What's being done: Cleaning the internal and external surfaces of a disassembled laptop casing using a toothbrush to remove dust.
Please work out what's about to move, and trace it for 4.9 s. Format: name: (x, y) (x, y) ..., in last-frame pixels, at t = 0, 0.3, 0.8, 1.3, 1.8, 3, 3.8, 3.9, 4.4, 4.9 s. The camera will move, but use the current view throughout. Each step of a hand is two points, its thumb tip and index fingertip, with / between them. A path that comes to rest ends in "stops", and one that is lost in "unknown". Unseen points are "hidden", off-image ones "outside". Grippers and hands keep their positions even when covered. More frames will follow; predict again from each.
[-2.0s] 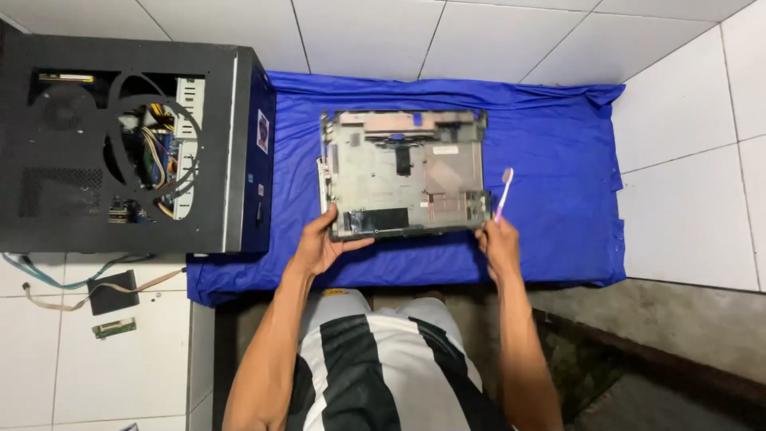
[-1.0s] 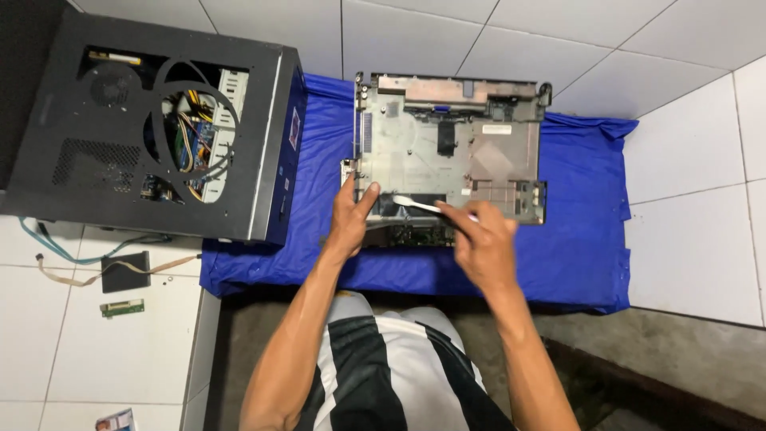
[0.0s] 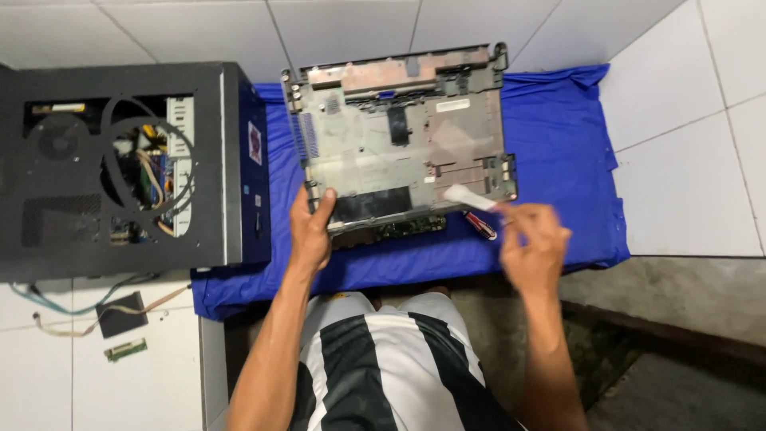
black laptop bottom casing: (400, 136) (399, 123) (448, 147) (366, 128) (386, 116) (379, 138) (405, 225) (397, 231) (383, 196) (389, 200)
white and pink toothbrush: (488, 206) (493, 192) (552, 187) (433, 217) (430, 229) (500, 204) (551, 176) (538, 172) (411, 186) (410, 185)
left hand: (333, 182)/(327, 171) (344, 184)/(331, 169) (316, 184)/(347, 171) (310, 179)/(330, 178) (323, 185)/(340, 203) (315, 180)/(314, 166) (357, 238)/(351, 237) (355, 225)/(352, 234) (342, 202)/(350, 213) (344, 206)/(351, 218)
right hand: (514, 220)/(498, 211) (501, 204)/(500, 189) (500, 173)/(512, 140) (452, 224)/(442, 218) (449, 233)/(440, 232) (503, 210)/(515, 179) (512, 161)/(496, 188) (505, 161)/(489, 192) (425, 228)/(418, 196) (425, 224)/(415, 194)

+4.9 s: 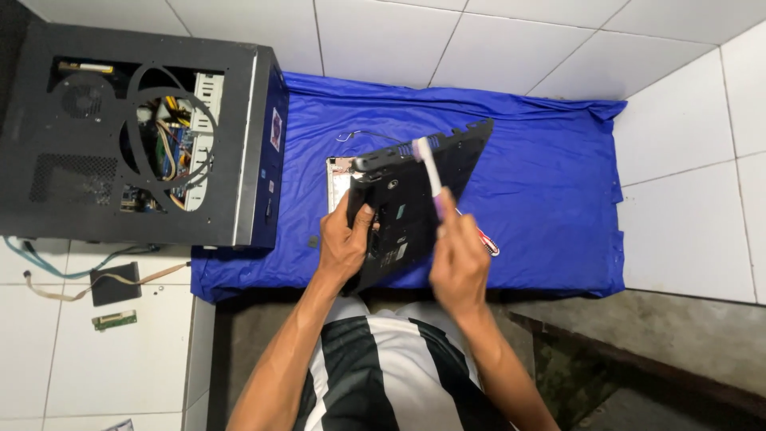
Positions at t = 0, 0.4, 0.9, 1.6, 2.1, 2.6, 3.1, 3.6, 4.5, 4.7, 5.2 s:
black laptop bottom casing: (413, 201) (424, 204) (419, 221) (414, 200) (381, 206) (393, 147) (430, 187) (439, 177) (471, 128) (486, 131) (499, 140)
white and pink toothbrush: (436, 189) (437, 196) (454, 200) (437, 203) (445, 211) (514, 232) (530, 214) (548, 195) (470, 235) (515, 227) (546, 229)
left hand: (369, 202)/(373, 214) (382, 208)/(385, 217) (382, 206)/(388, 211) (391, 208)/(398, 204) (372, 222)/(393, 196) (313, 163)/(315, 155) (295, 216)/(334, 200) (348, 194)/(353, 188) (383, 158)/(386, 159) (397, 160)/(401, 166) (413, 178)/(415, 184)
right hand: (446, 230)/(441, 198) (444, 239)/(439, 209) (483, 224)/(462, 204) (465, 237)/(449, 212) (476, 254)/(460, 219) (487, 250)/(490, 247) (506, 218)/(514, 196) (560, 185)/(551, 181) (488, 254)/(479, 248) (524, 247)/(513, 243) (571, 242)/(561, 237)

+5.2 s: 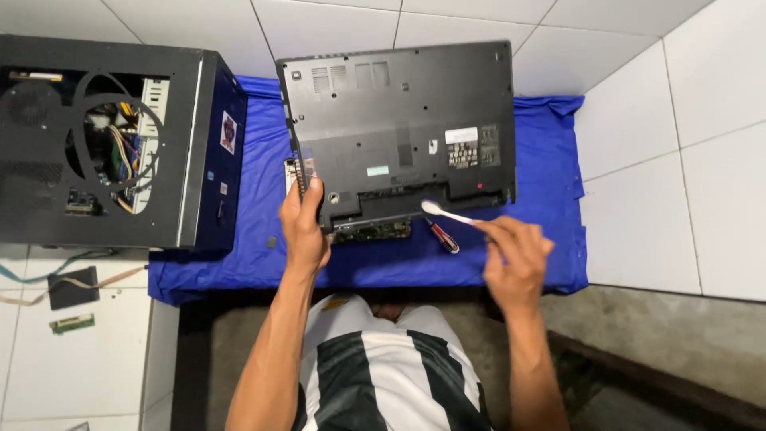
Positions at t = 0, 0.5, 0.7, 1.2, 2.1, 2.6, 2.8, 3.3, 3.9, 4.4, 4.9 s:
black laptop bottom casing: (400, 132) (364, 131) (372, 133) (370, 128) (353, 132) (352, 135) (366, 140) (328, 131) (343, 133) (354, 135) (336, 132)
white and pink toothbrush: (464, 220) (460, 207) (384, 210) (384, 213) (373, 201) (361, 212) (332, 221) (426, 215) (451, 214) (394, 204) (405, 190)
left hand: (314, 171)/(320, 178) (279, 169)/(287, 171) (285, 156)/(291, 157) (275, 142)/(282, 150) (263, 153)/(271, 160) (262, 158)/(270, 164) (276, 166)/(284, 171) (241, 160)/(249, 161) (255, 155)/(264, 162) (265, 156)/(273, 163) (259, 158)/(268, 169)
right hand: (489, 233)/(477, 228) (488, 222)/(470, 216) (411, 224)/(392, 217) (408, 226)/(389, 221) (401, 212)/(384, 208) (390, 221)/(371, 215) (363, 223)/(343, 223) (453, 230)/(439, 224) (474, 228)/(461, 223) (418, 222)/(403, 212) (412, 216)/(410, 200)

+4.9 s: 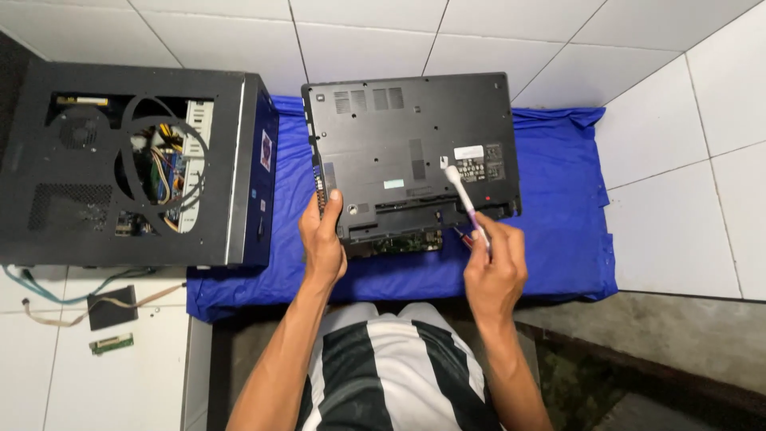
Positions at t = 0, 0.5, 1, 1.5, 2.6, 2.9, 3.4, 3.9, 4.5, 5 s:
black laptop bottom casing: (412, 156) (413, 156) (432, 165) (451, 209) (433, 203) (429, 201) (410, 186) (411, 186) (372, 147) (388, 161)
white and pink toothbrush: (469, 208) (434, 211) (552, 173) (547, 142) (438, 171) (424, 172) (415, 191) (427, 206) (491, 200) (527, 203)
left hand: (339, 182)/(345, 192) (343, 179)/(348, 189) (368, 220)/(366, 199) (393, 213)/(381, 184) (392, 215)/(392, 195) (388, 213)/(387, 195) (345, 184)/(363, 185) (350, 176)/(359, 170) (331, 170)/(330, 154) (311, 219)/(339, 196)
right hand: (476, 233)/(476, 218) (445, 234)/(437, 225) (536, 204)/(537, 204) (539, 174)/(543, 162) (456, 199)/(444, 192) (442, 197)/(430, 184) (443, 210)/(425, 197) (450, 222)/(435, 214) (480, 221)/(489, 207) (476, 217)/(482, 197)

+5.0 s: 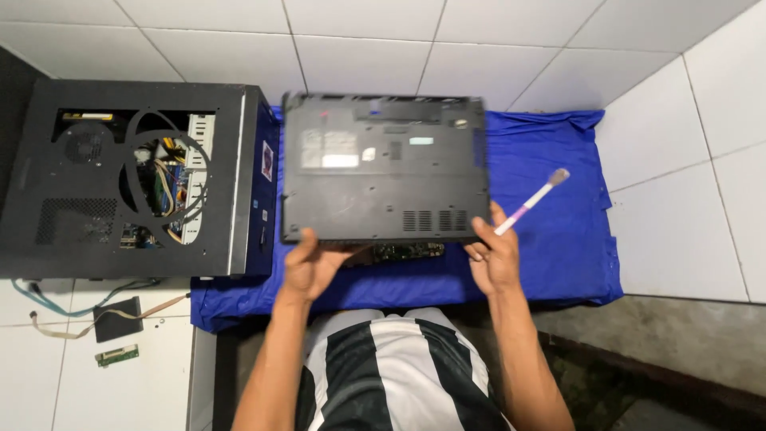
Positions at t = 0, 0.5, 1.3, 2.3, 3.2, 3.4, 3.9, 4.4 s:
black laptop bottom casing: (385, 169) (401, 253) (427, 221) (445, 235) (442, 236) (443, 232) (399, 176) (426, 173)
white and pink toothbrush: (525, 207) (543, 229) (441, 204) (426, 211) (418, 212) (406, 220) (429, 242) (414, 245)
left hand: (310, 228)/(338, 204) (277, 180)/(326, 162) (354, 228)/(348, 211) (368, 223)/(371, 205) (369, 224)/(373, 203) (370, 217)/(370, 194) (328, 187)/(330, 169) (342, 190)/(346, 174)
right hand: (475, 222)/(480, 202) (503, 230)/(494, 220) (451, 234)/(447, 209) (455, 218)/(438, 208) (454, 218)/(427, 209) (440, 230)/(413, 217) (460, 253)/(437, 244) (447, 249)/(423, 243)

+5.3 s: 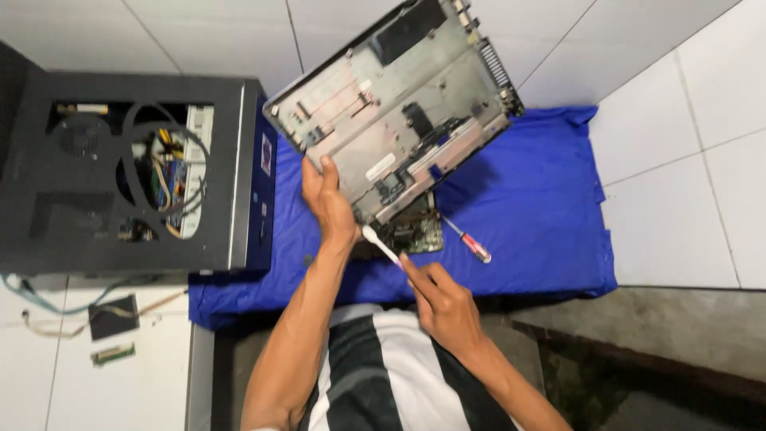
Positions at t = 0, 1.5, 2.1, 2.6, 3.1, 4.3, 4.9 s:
black laptop bottom casing: (395, 110) (402, 113) (374, 128) (387, 128) (413, 130) (394, 141) (420, 160)
white and pink toothbrush: (393, 256) (501, 230) (478, 238) (473, 211) (422, 244) (453, 235) (406, 235)
left hand: (326, 155)/(322, 137) (398, 251)/(391, 209) (367, 206)/(354, 177) (347, 186)/(339, 160) (355, 187)/(353, 165) (336, 186)/(345, 175) (363, 193)/(361, 179)
right hand: (413, 282)/(401, 261) (461, 219)/(466, 229) (466, 246)/(479, 227) (498, 218)/(487, 214) (445, 250)/(436, 247) (476, 239)/(470, 237) (409, 268)/(416, 256)

